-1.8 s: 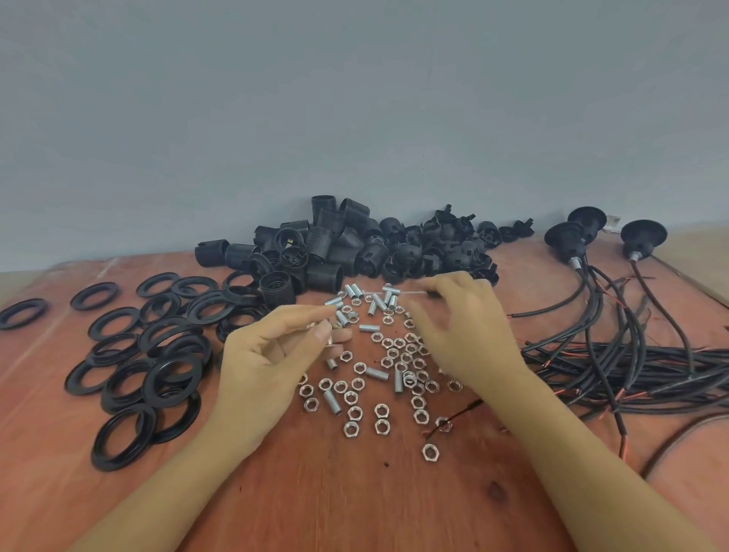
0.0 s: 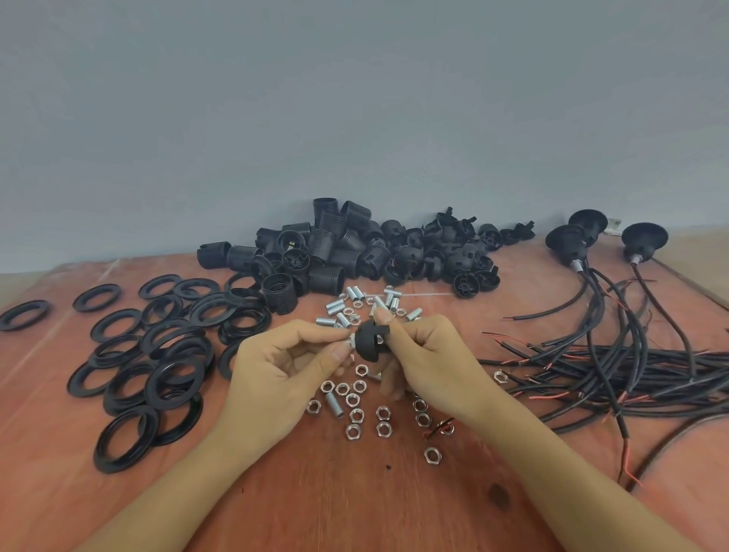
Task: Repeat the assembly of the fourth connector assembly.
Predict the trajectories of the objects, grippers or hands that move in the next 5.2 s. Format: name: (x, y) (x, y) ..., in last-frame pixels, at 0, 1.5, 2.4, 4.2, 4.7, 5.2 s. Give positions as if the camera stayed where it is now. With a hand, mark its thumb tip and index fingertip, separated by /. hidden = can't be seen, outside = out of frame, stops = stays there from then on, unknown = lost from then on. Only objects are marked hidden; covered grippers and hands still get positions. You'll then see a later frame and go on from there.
silver threaded tube with nut: (351, 340) (324, 319) (315, 313) (350, 342) (350, 338) (350, 334)
black socket cap: (370, 339) (342, 315) (329, 297) (367, 338) (366, 332) (365, 326)
black two-wire cable: hidden hidden (443, 318) (409, 340) (404, 333) (400, 326)
left hand: (350, 341)/(351, 331) (319, 327)/(327, 317) (310, 322)/(328, 308) (332, 346)/(341, 327) unknown
right hand: (372, 306)/(372, 375) (435, 329)/(433, 327) (406, 311)/(391, 295) (386, 328)/(376, 320) unknown

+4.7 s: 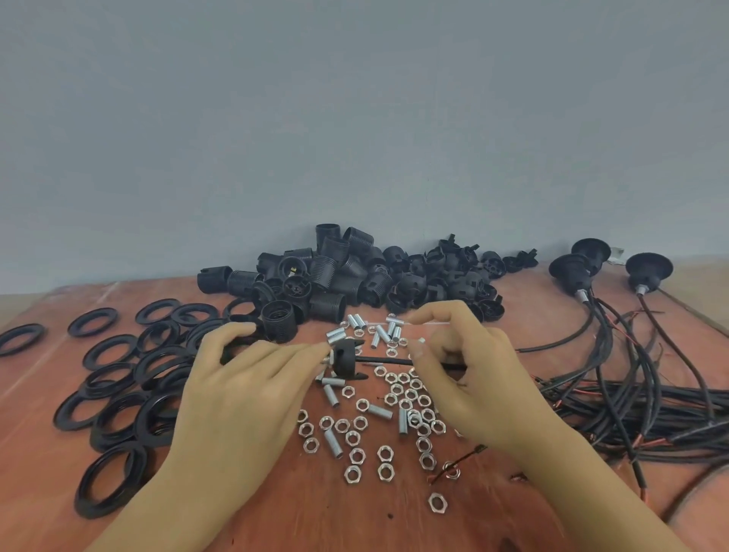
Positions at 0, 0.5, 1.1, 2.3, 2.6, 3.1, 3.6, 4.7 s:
silver threaded tube with nut: (351, 373) (352, 369) hidden (324, 419) (306, 446) hidden hidden hidden
black socket cap: (369, 371) (369, 366) (376, 402) (344, 398) (325, 422) (290, 396) (275, 392) (291, 408)
black two-wire cable: (408, 369) (403, 361) (399, 378) (249, 525) (262, 512) (234, 538) (300, 367) (314, 388)
black threaded socket body: (327, 307) (327, 307) (327, 307) (327, 307) (327, 307) (327, 307) (319, 303) (399, 383)

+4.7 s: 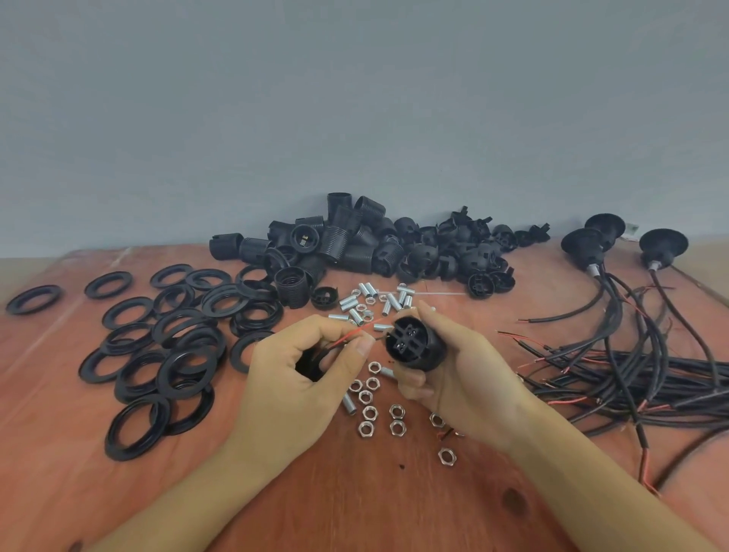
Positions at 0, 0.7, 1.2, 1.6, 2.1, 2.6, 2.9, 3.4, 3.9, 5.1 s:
black socket cap: (310, 363) (317, 370) (312, 371) (318, 372) (316, 374) (315, 374) (314, 365) (319, 375) hidden (344, 387)
black two-wire cable: (333, 345) (339, 346) (334, 346) (337, 347) (331, 349) (332, 350) (336, 345) (338, 356) (363, 337) (387, 359)
black threaded socket body: (415, 344) (397, 348) (397, 350) (393, 352) (397, 343) (394, 346) (399, 340) (399, 349) (401, 337) (415, 367)
left hand: (366, 340)/(367, 350) (372, 338)/(375, 344) (364, 335)/(366, 348) (365, 337)/(368, 349) (362, 339)/(371, 338) (364, 342)/(372, 342) (367, 336)/(371, 341) (370, 348)/(375, 349) (356, 332)/(369, 337) (391, 370)/(404, 355)
right hand: (408, 308)/(393, 333) (388, 315)/(366, 327) (393, 310)/(360, 324) (396, 318)/(366, 324) (381, 326)/(377, 323) (377, 336)/(370, 325) (385, 327)/(375, 319) (382, 338)/(375, 337) (392, 339)/(378, 317) (425, 350)/(421, 332)

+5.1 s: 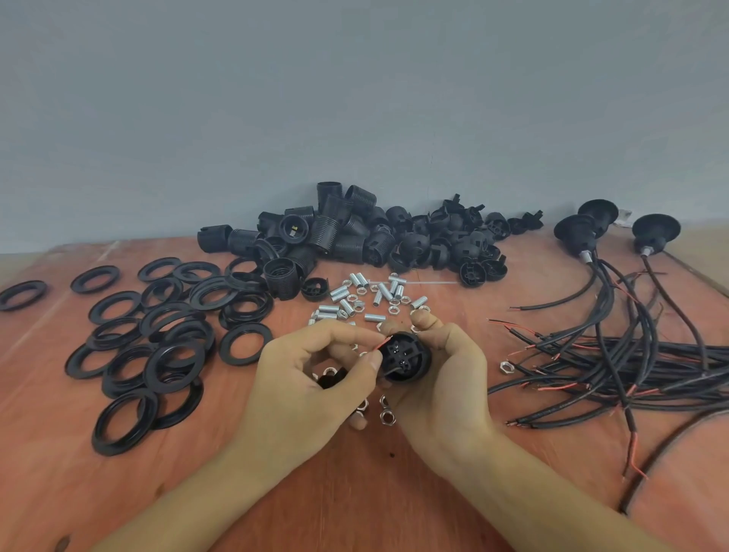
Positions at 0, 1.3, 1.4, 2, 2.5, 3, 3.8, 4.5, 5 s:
black socket cap: (330, 378) (325, 377) (323, 374) (328, 377) (329, 364) (331, 378) (344, 340) (355, 345) (360, 352)
black two-wire cable: (374, 349) (371, 375) (371, 374) (373, 372) (376, 360) (331, 397) (241, 471) (295, 418) (328, 384)
black threaded socket body: (403, 356) (394, 357) (393, 355) (396, 354) (399, 344) (396, 355) (409, 312) (389, 324) (384, 326)
left hand: (378, 360)/(390, 345) (367, 354)/(374, 358) (364, 353)/(372, 354) (368, 353)/(382, 359) (371, 343)/(382, 349) (362, 356)/(375, 360) (372, 360)/(368, 300) (384, 370)/(367, 276) (392, 370)/(373, 289)
right hand: (413, 339)/(409, 322) (400, 341)/(380, 340) (399, 337)/(376, 337) (400, 342)/(387, 336) (410, 326)/(401, 320) (403, 342)/(390, 335) (409, 286)/(420, 263) (392, 298)/(382, 278) (393, 309)/(370, 280)

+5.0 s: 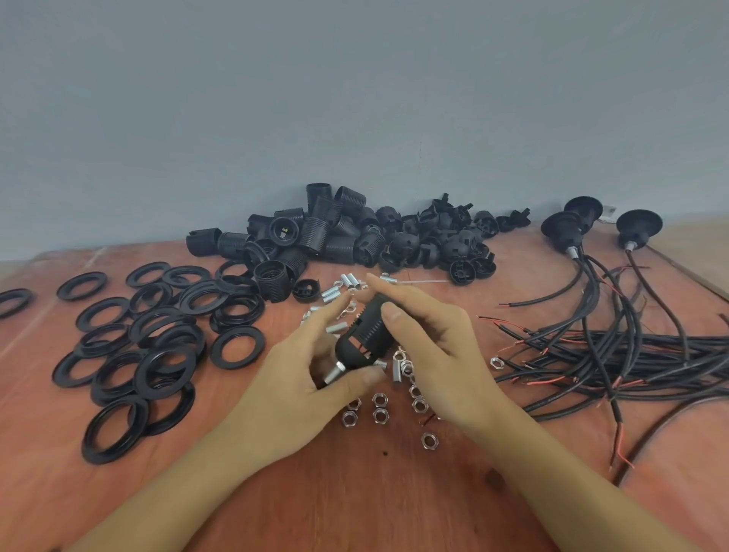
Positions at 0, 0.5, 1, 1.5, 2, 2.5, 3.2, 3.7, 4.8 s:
silver threaded tube with nut: (334, 373) (333, 372) (333, 370) (332, 368) (321, 401) (298, 387) (308, 356) (313, 366) (300, 341)
black socket cap: (351, 352) (358, 356) (356, 360) (351, 350) (335, 395) (300, 378) (322, 343) (331, 356) (318, 331)
black two-wire cable: (320, 385) (238, 482) (233, 485) (318, 380) (300, 419) (252, 415) (274, 377) (283, 384) (276, 361)
black threaded socket body: (375, 326) (382, 346) (380, 351) (375, 340) (381, 383) (351, 361) (355, 325) (364, 346) (348, 317)
black plastic shade ring: (237, 347) (237, 347) (237, 347) (237, 347) (237, 347) (273, 302) (374, 315) (388, 339) (371, 310)
left hand: (384, 368)/(363, 289) (356, 343)/(386, 358) (366, 339)/(381, 376) (380, 360)/(383, 335) (365, 371)/(384, 357) (333, 355)/(352, 338) (354, 348)/(341, 317) (366, 363)/(362, 336) (353, 349)/(336, 299)
right hand: (383, 309)/(359, 280) (375, 295)/(389, 338) (389, 302)/(388, 345) (372, 306)/(369, 327) (310, 323)/(301, 307) (282, 320)/(287, 318) (390, 330)/(379, 318) (392, 333)/(386, 303) (412, 279)/(401, 362)

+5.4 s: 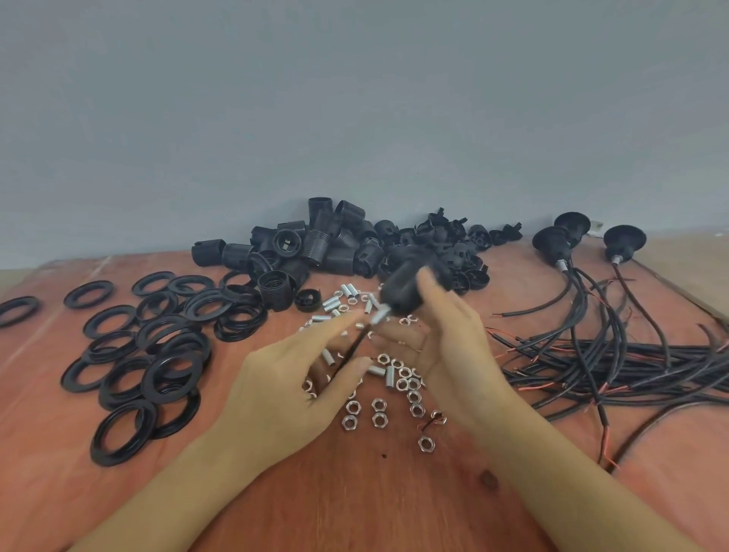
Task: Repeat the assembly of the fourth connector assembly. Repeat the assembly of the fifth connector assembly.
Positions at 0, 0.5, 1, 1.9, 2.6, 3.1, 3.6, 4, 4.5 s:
silver threaded tube with nut: (379, 314) hidden hidden (531, 264) stops
black socket cap: (393, 298) (524, 229) (525, 236) (527, 252) stops
black two-wire cable: (352, 347) (567, 319) (561, 323) stops
black threaded socket body: (409, 283) (515, 221) (523, 242) stops
black plastic shade ring: (423, 272) (510, 214) (521, 234) stops
silver threaded tube: hidden (364, 326) (364, 326) (366, 321) (356, 320) (345, 329) (346, 331) (344, 329) (339, 331)
left hand: (365, 355)/(364, 307) (351, 355)/(356, 357) (331, 362)/(335, 341) (301, 350)/(298, 346) (317, 338)/(309, 338) (326, 333)/(331, 317) (330, 337)/(337, 317) stops
right hand: (415, 277)/(389, 280) (521, 244)/(533, 223) (461, 243)/(448, 229) (366, 323)/(372, 309) (358, 326)/(359, 324) (350, 339)/(346, 328) (352, 336)/(348, 322) (350, 336)/(344, 324) (349, 334)/(342, 328)

